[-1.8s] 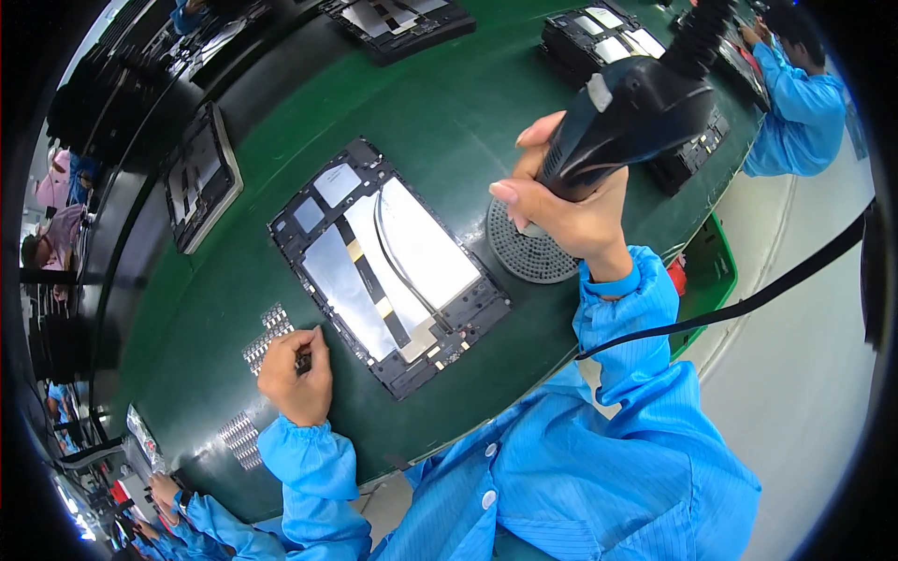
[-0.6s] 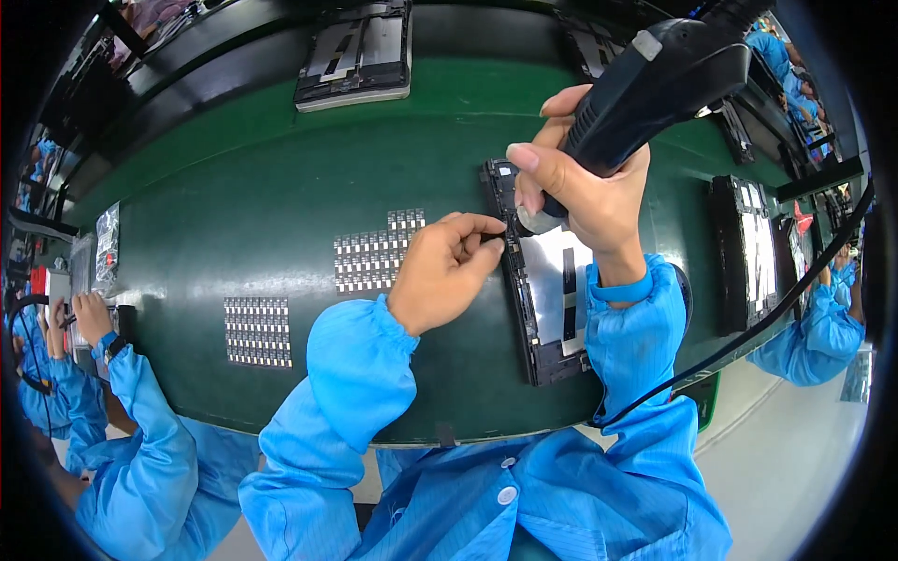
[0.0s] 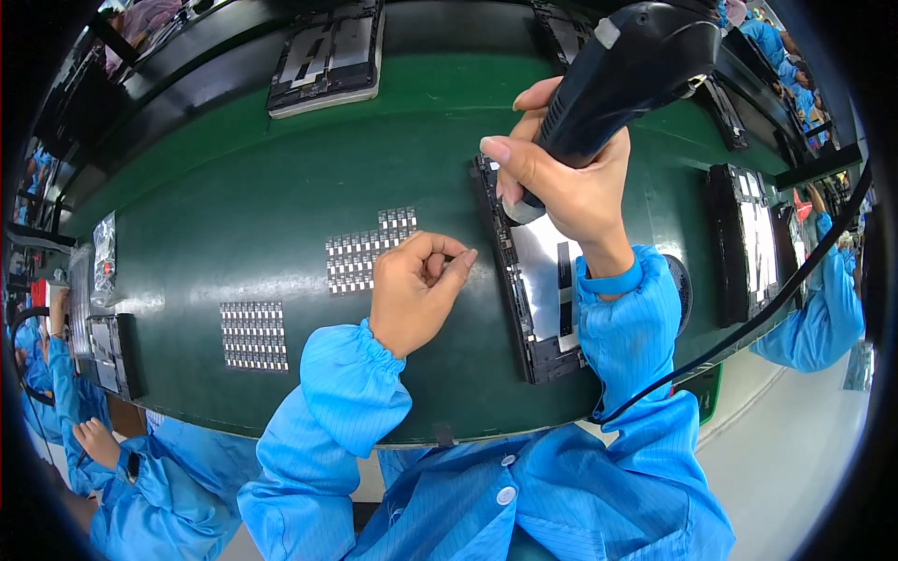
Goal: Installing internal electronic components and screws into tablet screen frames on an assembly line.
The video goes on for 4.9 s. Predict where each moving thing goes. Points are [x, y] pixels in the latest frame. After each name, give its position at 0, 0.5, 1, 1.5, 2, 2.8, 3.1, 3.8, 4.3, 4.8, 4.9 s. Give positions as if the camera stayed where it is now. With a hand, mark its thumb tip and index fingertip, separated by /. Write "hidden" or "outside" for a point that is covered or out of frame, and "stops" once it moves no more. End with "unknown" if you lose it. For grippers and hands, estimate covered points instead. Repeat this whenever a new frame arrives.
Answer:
black electric screwdriver: [617, 87] [607, 90] [612, 92] [615, 105] [662, 149] [651, 152] [710, 140] [788, 243] [751, 265] [752, 285] [751, 294]
tablet screen frame: [547, 269] [547, 269] [547, 269] [547, 269] [547, 269] [547, 269] [554, 261] [456, 188] [363, 74] [365, 20] [365, 20]
tablet screen frame: [564, 35] [564, 35] [564, 35] [564, 35] [564, 35] [564, 35] [564, 35] [564, 35] [564, 35] [564, 35] [583, 11]
left hand: [467, 260]/[459, 257] [466, 250]/[460, 248] [471, 256]/[456, 256] [474, 263]/[470, 255] [489, 272]/[483, 261] [484, 272]/[481, 259] [567, 388]/[567, 340] [483, 295]/[444, 256] [362, 146]/[333, 129] [447, 111]/[430, 64] [442, 108]/[438, 53]
right hand: [489, 145]/[512, 111] [488, 150]/[512, 111] [488, 156]/[511, 108] [481, 168]/[506, 128] [504, 201]/[543, 134] [485, 207]/[527, 150] [572, 153]/[608, 111] [744, 217]/[768, 195] [705, 247]/[730, 232] [680, 271]/[717, 250] [682, 279]/[718, 258]

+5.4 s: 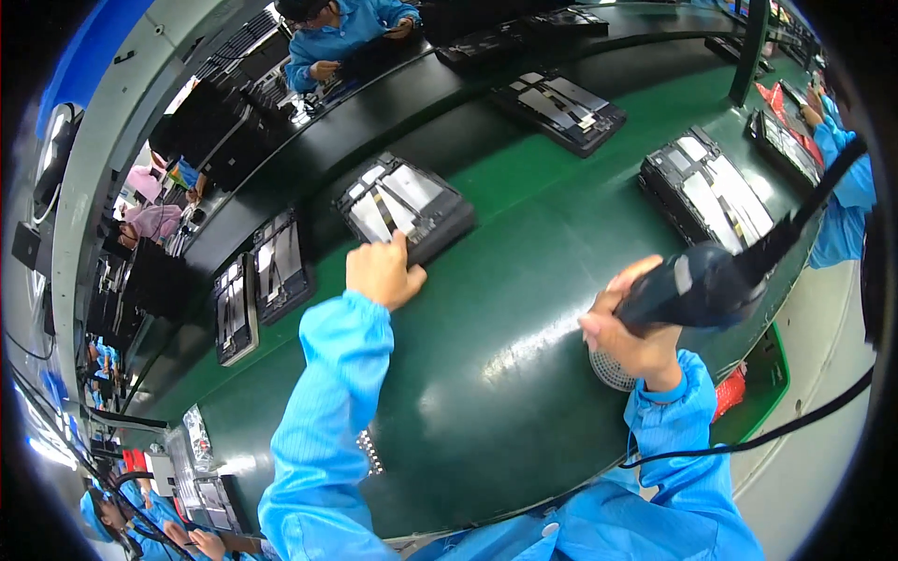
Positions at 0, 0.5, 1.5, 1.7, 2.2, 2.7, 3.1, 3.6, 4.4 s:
black electric screwdriver: [681, 292] [659, 278] [499, 286] [500, 291] [471, 299] [434, 293] [429, 291] [425, 303] [424, 301]
tablet screen frame: [404, 208] [504, 370] stops
notched sheet of small circuit boards: [368, 452] [368, 452] [368, 452] [368, 452] [368, 452] [368, 452] [368, 452] [368, 452] [386, 423]
tiny circuit board: hidden hidden [431, 407] [433, 403] [456, 362] [450, 359] [451, 356] hidden hidden
left hand: [413, 267]/[397, 243] [524, 473]/[518, 437] [424, 413]/[432, 398] [422, 404]/[430, 395] [453, 367]/[450, 363] [450, 365]/[448, 359] [453, 367]/[448, 358] [446, 370]/[442, 367] [389, 431]/[369, 419]
right hand: [580, 322]/[610, 285] [547, 327]/[573, 282] [427, 350]/[430, 318] [420, 360]/[423, 325] [400, 368]/[409, 340] [384, 362]/[382, 329] [385, 357]/[385, 328] [384, 372]/[377, 349] [384, 371]/[383, 346]

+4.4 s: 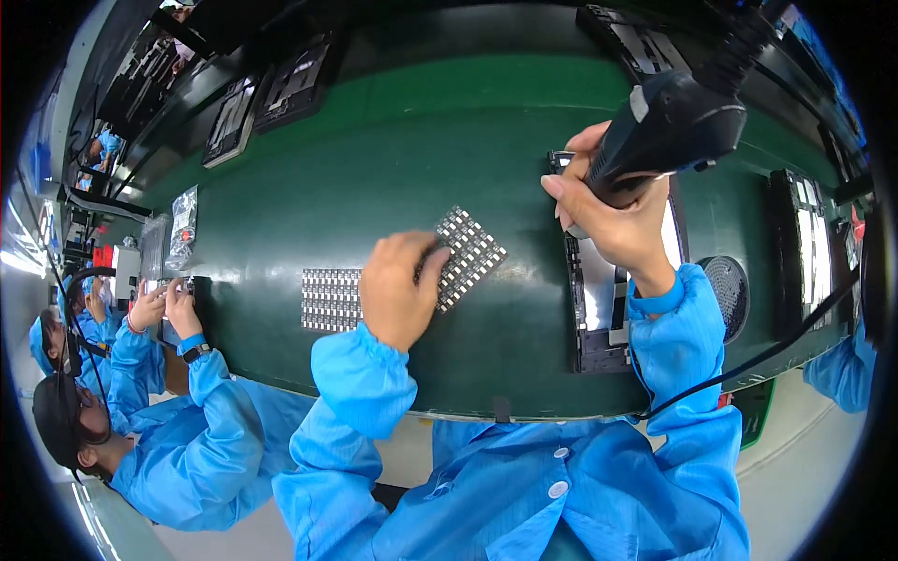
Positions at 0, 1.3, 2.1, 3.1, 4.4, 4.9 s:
black electric screwdriver: [657, 133] [797, 234] [773, 155] [652, 99] [676, 112] [687, 119]
notched sheet of small circuit boards: [463, 257] [441, 255] [448, 236] [440, 220] [422, 228] [422, 228]
left hand: [457, 269]/[442, 245] [443, 231]/[444, 212] [494, 255]/[493, 247] [448, 207]/[454, 198] [579, 188]/[578, 199] [518, 234]/[539, 229]
right hand: [551, 182]/[565, 153] [737, 228]/[755, 218] [631, 171]/[668, 116] [544, 145]/[564, 116] [569, 156]/[589, 118] [577, 160]/[600, 125]

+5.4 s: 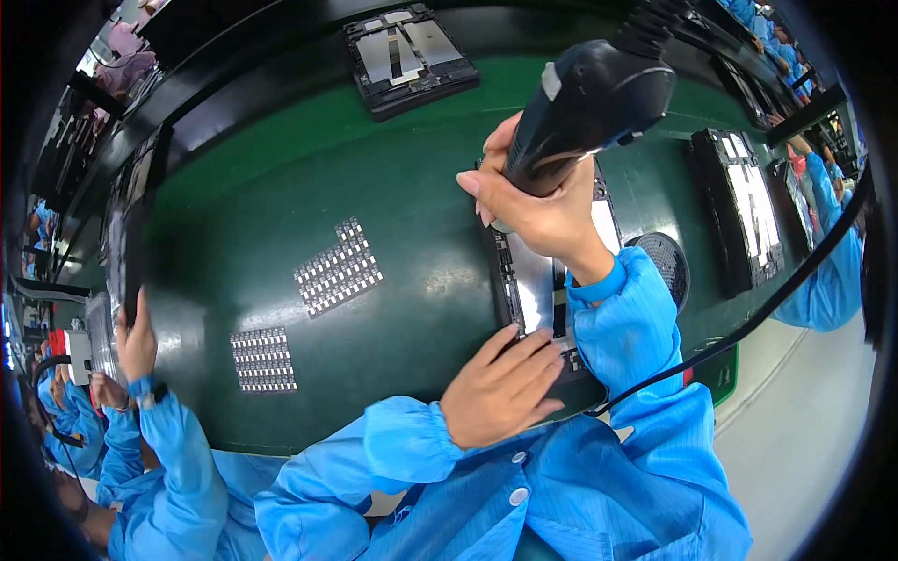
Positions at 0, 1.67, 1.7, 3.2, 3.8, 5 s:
black electric screwdriver: [578, 112] [549, 232] [552, 228] [748, 228] [764, 252] [582, 146]
tablet screen frame: [547, 269] [392, 67] stops
tablet screen frame: [410, 59] [355, 45] [359, 45] [545, 277] stops
tiny circuit board: hidden hidden hidden [465, 234] [460, 284] [490, 247]
left hand: [552, 402]/[556, 362] [258, 89]/[258, 62] [240, 97]/[236, 71] [472, 236]/[470, 207] [453, 288]/[449, 276] [491, 250]/[476, 247]
right hand: [469, 179]/[489, 149] [580, 259]/[539, 272] [584, 258]/[540, 271] [770, 258]/[696, 205] [803, 307]/[738, 202] [657, 183]/[483, 147]

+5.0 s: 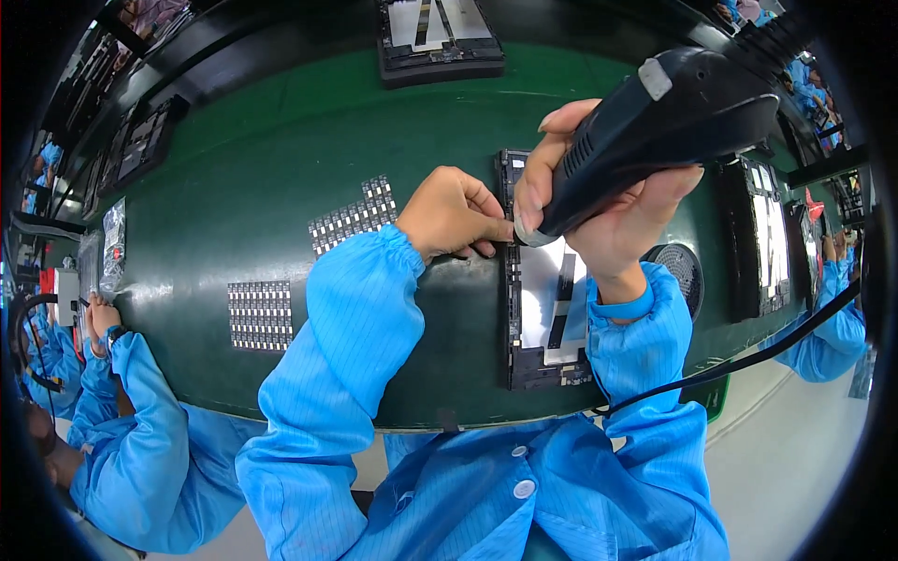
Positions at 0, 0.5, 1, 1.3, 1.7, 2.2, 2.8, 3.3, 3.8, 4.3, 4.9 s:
black electric screwdriver: [645, 137] [639, 136] [626, 143] [624, 163] [756, 206] [774, 263] [759, 240] [755, 239] [698, 116] [609, 103] [618, 116]
notched sheet of small circuit boards: [354, 220] [354, 220] [354, 220] [354, 220] [354, 220] [355, 245] [359, 251] [359, 259] [341, 259] [341, 252] [359, 245]
left hand: [513, 231]/[497, 226] [511, 230]/[500, 227] [512, 231]/[501, 228] [511, 231]/[500, 229] [460, 213]/[447, 188] [372, 204]/[365, 184] [376, 211]/[365, 204] [369, 221]/[359, 215] [430, 236]/[430, 220] [405, 205]/[410, 198] [389, 222]/[407, 200]
right hand: [716, 190]/[537, 119] [704, 190]/[531, 123] [708, 201]/[522, 143] [677, 227]/[506, 162] [809, 269]/[680, 121] [793, 301]/[740, 220] [774, 271]/[713, 211] [765, 269]/[704, 209] [753, 163]/[569, 87] [676, 133]/[510, 100] [670, 165]/[507, 120]

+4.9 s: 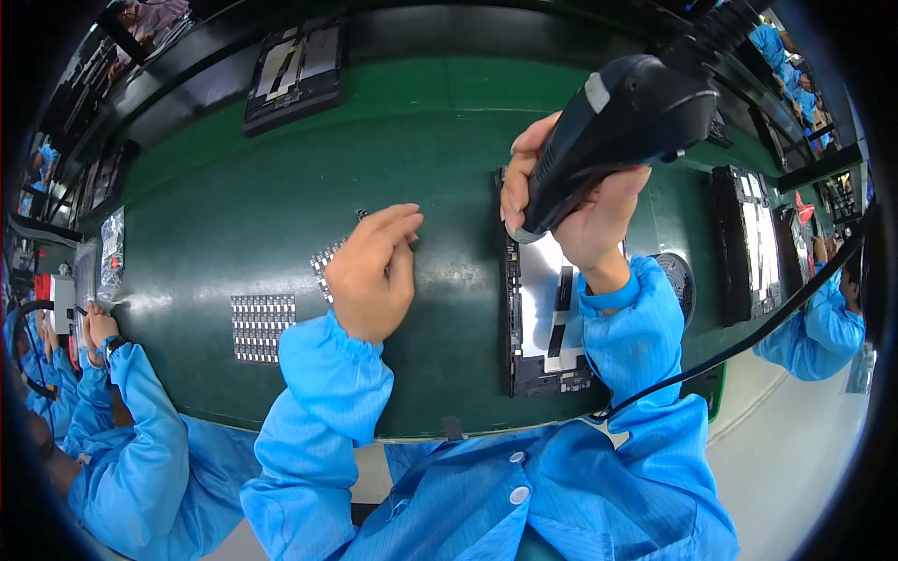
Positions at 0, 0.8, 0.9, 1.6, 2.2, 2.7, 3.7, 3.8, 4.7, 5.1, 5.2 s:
black electric screwdriver: [615, 137] [733, 216] [710, 260] [728, 354] [728, 451] [787, 285] [759, 267] [758, 268] [756, 269] [773, 265] [764, 251]
tablet screen frame: [558, 280] [541, 169] [529, 84] [535, 57] stops
tablet screen frame: [752, 241] [752, 241] [752, 241] [754, 246] [796, 202] [572, 260] [556, 263] stops
left hand: [395, 235]/[414, 214] [525, 265]/[526, 225] [496, 153]/[489, 132] [718, 311]/[749, 274] [781, 206]/[811, 198] [477, 331]/[522, 315] [532, 255]/[539, 233] [527, 253]/[532, 236] [445, 264]/[444, 252] [499, 240]/[492, 237] [505, 232]/[495, 230]
right hand: [662, 181]/[512, 140] [645, 240]/[664, 184] [621, 308]/[636, 247] outside/[652, 521] [693, 528]/[704, 461] [741, 271]/[756, 262] [699, 255]/[722, 243] [696, 255]/[720, 242] [695, 255]/[717, 240] [704, 258]/[740, 226] [677, 246]/[720, 206]

